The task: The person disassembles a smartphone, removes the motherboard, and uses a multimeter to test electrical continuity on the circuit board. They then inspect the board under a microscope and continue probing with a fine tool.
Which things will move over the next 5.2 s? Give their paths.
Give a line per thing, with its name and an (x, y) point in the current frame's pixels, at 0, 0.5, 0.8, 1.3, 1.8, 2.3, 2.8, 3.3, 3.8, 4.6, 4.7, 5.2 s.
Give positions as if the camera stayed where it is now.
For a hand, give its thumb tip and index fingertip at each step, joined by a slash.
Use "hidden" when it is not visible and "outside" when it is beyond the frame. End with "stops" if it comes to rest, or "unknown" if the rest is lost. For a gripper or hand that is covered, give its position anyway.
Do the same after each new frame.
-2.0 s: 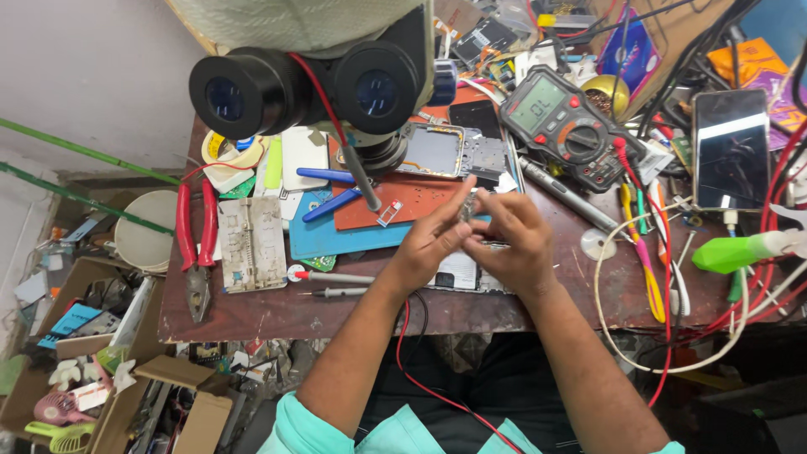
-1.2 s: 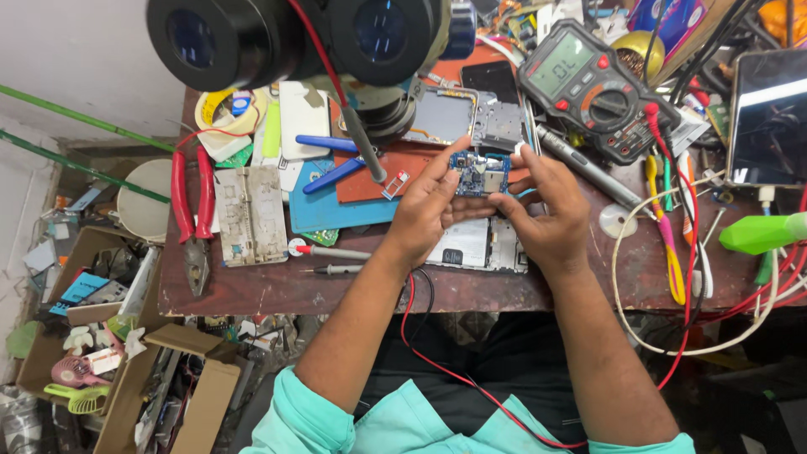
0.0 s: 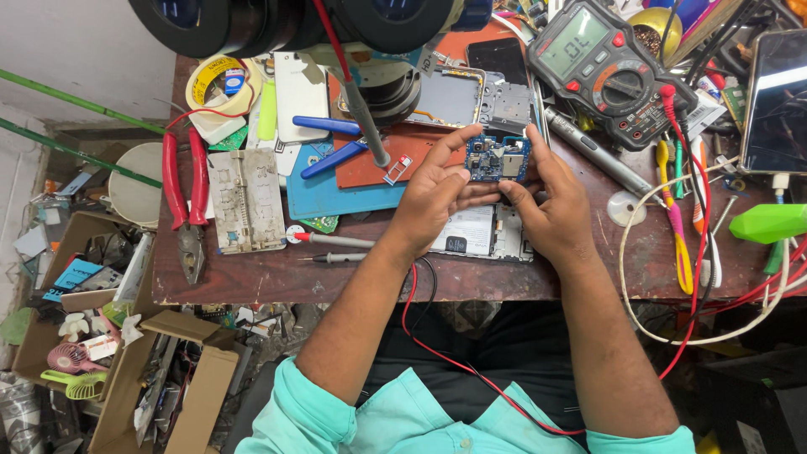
left hand: (465, 171)/(477, 127) (465, 170)/(477, 127) (464, 171)/(478, 128) (463, 174)/(478, 128) (465, 177)/(479, 131) (488, 193)/(479, 127) stops

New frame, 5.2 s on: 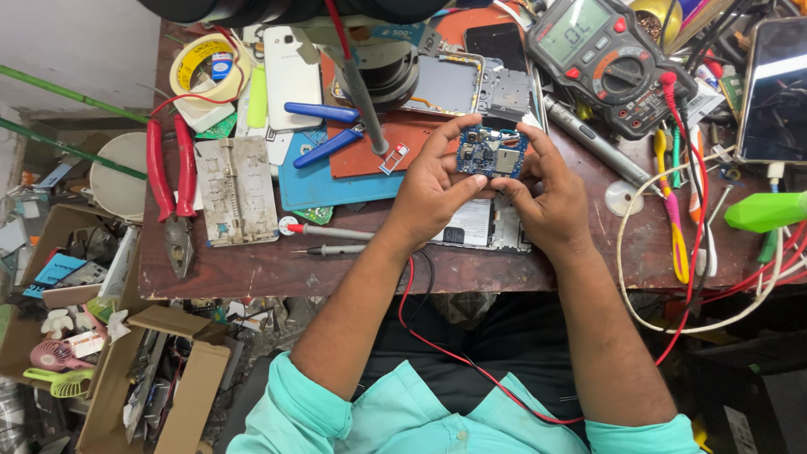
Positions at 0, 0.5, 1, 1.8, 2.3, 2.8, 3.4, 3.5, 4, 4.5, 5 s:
blue phone motherboard: (492, 151) (497, 150) (496, 150) (504, 81) (508, 101) (509, 103) stops
left hand: (483, 179)/(478, 116) (491, 182)/(478, 116) (484, 179)/(476, 117) (496, 106)/(464, 26) (495, 135)/(475, 60) (492, 137)/(479, 63) stops
right hand: (494, 181)/(524, 125) (500, 174)/(534, 114) (500, 175)/(532, 121) (504, 101)/(548, 30) (505, 133)/(551, 70) (510, 129)/(549, 72) (517, 126)/(552, 70) (520, 128)/(555, 71) (518, 132)/(556, 73) (508, 137)/(553, 73) (505, 138)/(554, 76)

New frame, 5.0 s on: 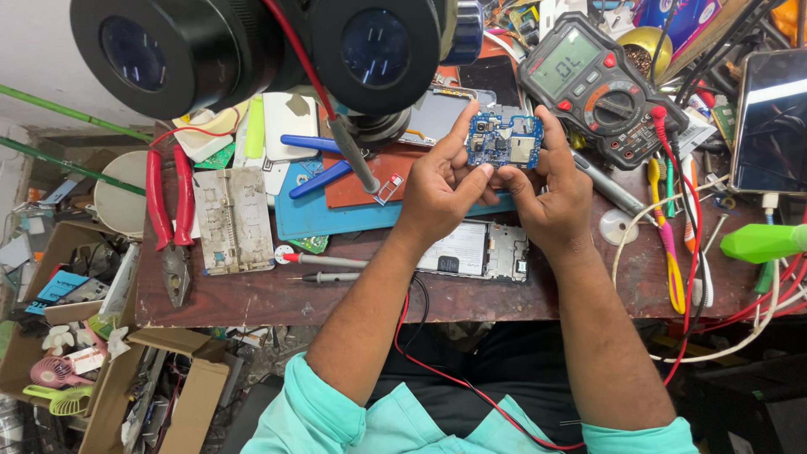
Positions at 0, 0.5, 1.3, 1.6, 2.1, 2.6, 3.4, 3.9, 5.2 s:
blue phone motherboard: (504, 140) (502, 140) (503, 139) (500, 146) (493, 157) (496, 159) (494, 163) stops
left hand: (488, 170)/(475, 101) (486, 170)/(471, 102) (488, 168)/(474, 100) (481, 174)/(477, 109) (481, 185)/(479, 129) (471, 176)/(481, 114) (479, 189)/(479, 131) (479, 191)/(480, 133) (466, 196)/(487, 127)
right hand: (498, 169)/(546, 109) (499, 168)/(541, 111) (499, 166)/(540, 110) (495, 174)/(533, 119) (496, 188)/(527, 118) (485, 187)/(530, 136) (489, 190)/(528, 138) (489, 193)/(527, 139) (495, 196)/(529, 144)

